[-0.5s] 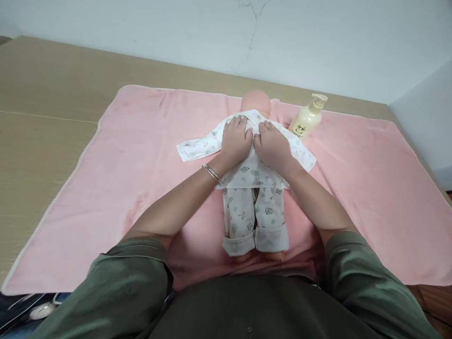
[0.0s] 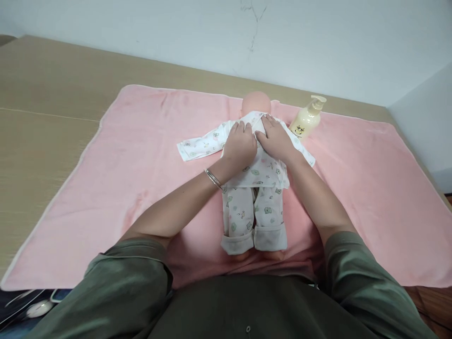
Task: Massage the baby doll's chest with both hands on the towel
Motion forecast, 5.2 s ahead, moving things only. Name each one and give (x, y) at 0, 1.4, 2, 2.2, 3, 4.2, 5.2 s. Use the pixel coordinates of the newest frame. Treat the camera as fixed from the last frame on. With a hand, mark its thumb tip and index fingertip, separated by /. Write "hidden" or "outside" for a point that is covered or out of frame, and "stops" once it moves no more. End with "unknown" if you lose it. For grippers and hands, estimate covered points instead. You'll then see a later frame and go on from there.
left hand: (252, 134)/(251, 125) (248, 129)/(247, 118) (249, 129)/(249, 119) (248, 130)/(249, 119) (248, 130)/(250, 120) (252, 131)/(249, 121) (246, 128)/(249, 119)
right hand: (257, 133)/(261, 117) (255, 136)/(259, 124) (254, 133)/(258, 120) (254, 134)/(259, 120) (255, 134)/(259, 121) (257, 132)/(257, 123) (255, 142)/(252, 126)

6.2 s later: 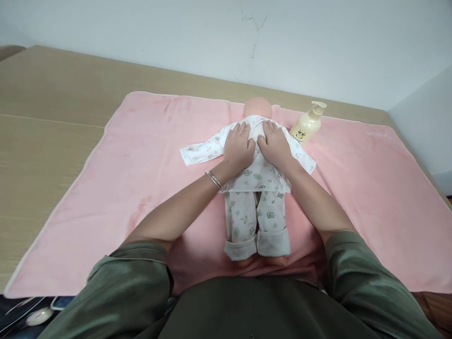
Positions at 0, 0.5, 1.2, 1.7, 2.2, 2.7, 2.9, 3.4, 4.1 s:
left hand: (251, 139)/(250, 126) (250, 135)/(250, 125) (255, 143)/(256, 130) (253, 140)/(255, 134) (250, 134)/(253, 123) (247, 136)/(251, 125) (246, 136)/(247, 125) (248, 135)/(248, 124) (287, 104)/(306, 103)
right hand: (261, 136)/(263, 122) (258, 142)/(260, 127) (263, 132)/(262, 123) (261, 135)/(263, 123) (260, 137)/(262, 124) (260, 136)/(253, 124) (263, 132)/(256, 117) (258, 136)/(254, 122) (333, 90)/(312, 91)

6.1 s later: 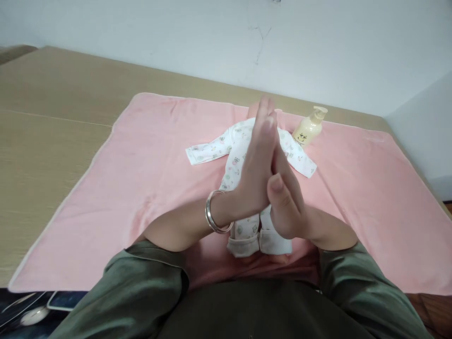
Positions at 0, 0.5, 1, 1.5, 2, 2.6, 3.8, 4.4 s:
left hand: (268, 123)/(282, 99) (275, 122)/(306, 85) (254, 113)/(291, 110) (246, 127)/(252, 122) (250, 137)/(256, 127) (265, 142)/(261, 130) (252, 140)/(253, 128) (257, 141)/(256, 131)
right hand: (272, 187)/(281, 103) (262, 212)/(264, 118) (239, 165)/(230, 115) (254, 141)/(246, 130) (258, 139)/(253, 128) (264, 135)/(267, 125) (262, 145)/(265, 131) (264, 140)/(264, 127)

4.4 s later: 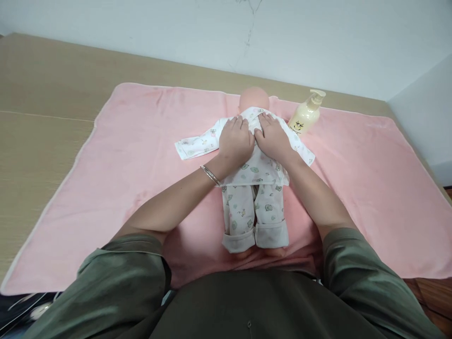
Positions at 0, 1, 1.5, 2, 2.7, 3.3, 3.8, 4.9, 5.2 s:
right hand: (257, 130)/(257, 116) (256, 135)/(255, 129) (257, 134)/(257, 129) (256, 127)/(258, 116) stops

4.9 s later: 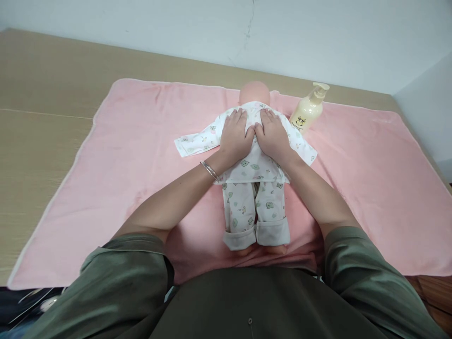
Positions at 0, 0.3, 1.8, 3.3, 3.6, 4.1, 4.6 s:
left hand: (254, 125)/(250, 111) (254, 124)/(250, 111) (253, 125)/(249, 112) (247, 121)/(245, 112) (250, 125)/(251, 118) (252, 126)/(248, 122) (250, 123)/(245, 112)
right hand: (255, 122)/(257, 111) (257, 124)/(258, 111) (256, 123)/(258, 111) (257, 124)/(258, 121) (257, 122)/(258, 113) (258, 124)/(259, 115) (258, 128)/(258, 122)

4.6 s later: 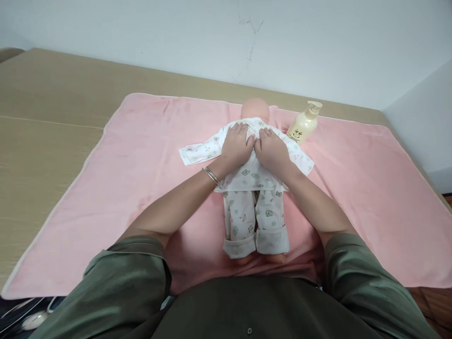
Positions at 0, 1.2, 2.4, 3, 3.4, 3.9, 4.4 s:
right hand: (258, 140)/(258, 134) (258, 135)/(260, 124) (259, 137)/(258, 129) (257, 139)/(257, 131) (260, 135)/(261, 124) (254, 138)/(250, 126) (257, 136)/(254, 122)

